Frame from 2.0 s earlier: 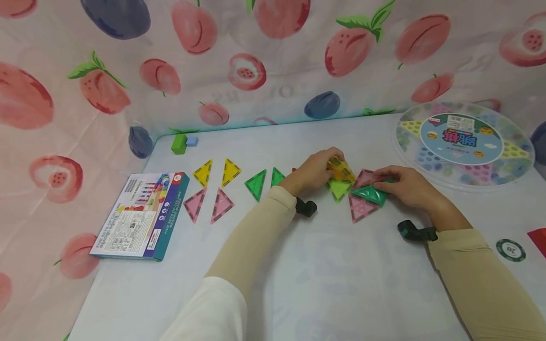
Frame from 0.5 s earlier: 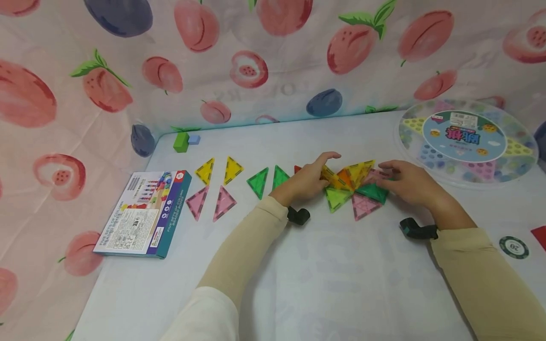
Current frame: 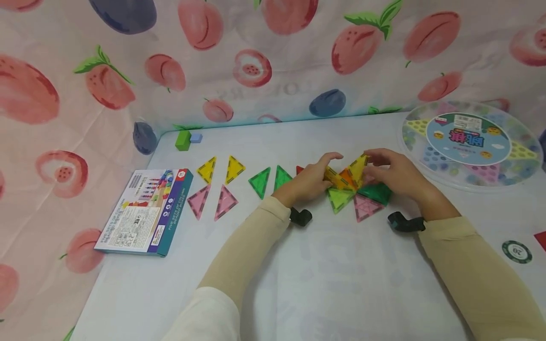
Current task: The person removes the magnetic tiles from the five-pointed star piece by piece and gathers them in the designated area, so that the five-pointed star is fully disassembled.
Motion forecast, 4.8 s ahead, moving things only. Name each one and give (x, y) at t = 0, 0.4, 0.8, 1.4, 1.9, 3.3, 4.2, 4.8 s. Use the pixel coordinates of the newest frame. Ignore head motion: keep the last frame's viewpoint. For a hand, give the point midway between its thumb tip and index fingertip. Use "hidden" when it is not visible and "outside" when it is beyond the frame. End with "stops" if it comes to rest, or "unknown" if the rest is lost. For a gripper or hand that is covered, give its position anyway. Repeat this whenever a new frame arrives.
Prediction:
yellow triangle tile: (335, 178) (335, 178) (334, 177) (320, 166) (323, 173) (265, 207) (253, 217) (252, 218)
yellow triangle tile: (357, 169) (373, 154) (357, 170) (352, 176) (354, 175) (348, 181) (314, 211) (284, 228)
light green triangle tile: (340, 198) (340, 198) (338, 197) (332, 183) (329, 191) stops
left hand: (340, 170) (339, 170) (336, 168) (320, 159) (320, 166) (266, 196) (256, 220) (256, 220)
right hand: (364, 162) (373, 156) (360, 172) (353, 177) (356, 176) (348, 180) (314, 204) (291, 227)

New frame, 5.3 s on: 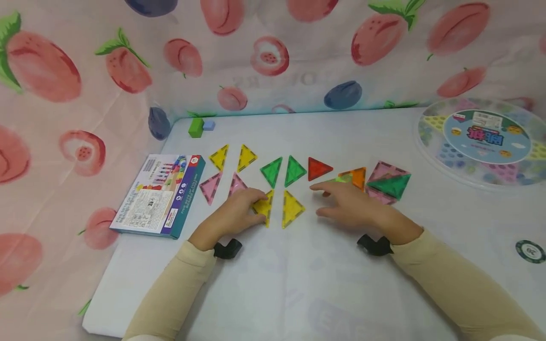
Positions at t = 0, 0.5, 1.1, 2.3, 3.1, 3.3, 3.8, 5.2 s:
light green triangle tile: (344, 179) (344, 179) (354, 206) (350, 210) stops
pink triangle tile: (383, 172) (383, 172) (382, 170) (367, 166) (284, 144) (274, 142) stops
dark green triangle tile: (392, 186) (392, 186) (391, 185) (381, 174) (380, 175) (379, 175) (380, 175) (378, 170)
orange triangle tile: (356, 177) (356, 177) (356, 177) (337, 190) (340, 187) stops
left hand: (270, 208) (332, 191) (367, 191) (368, 170) (282, 133) (270, 135) (272, 147) (374, 174)
right hand: (314, 200) (391, 170) (394, 166) (381, 174) (381, 174) (381, 174) (381, 174) (385, 172)

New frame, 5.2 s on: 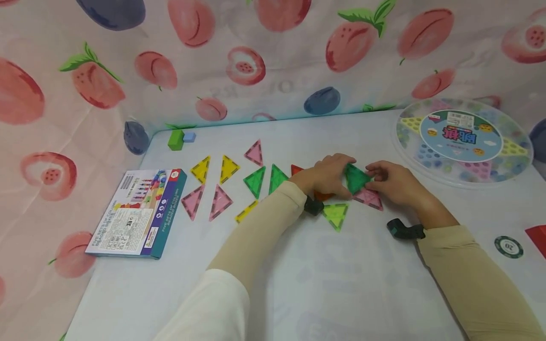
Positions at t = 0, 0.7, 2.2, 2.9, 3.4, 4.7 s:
dark green triangle tile: (356, 178) (346, 169) (359, 170) (337, 158) (288, 147) (279, 144)
left hand: (356, 178) (349, 171) (355, 167) (333, 159) (285, 146) (350, 192)

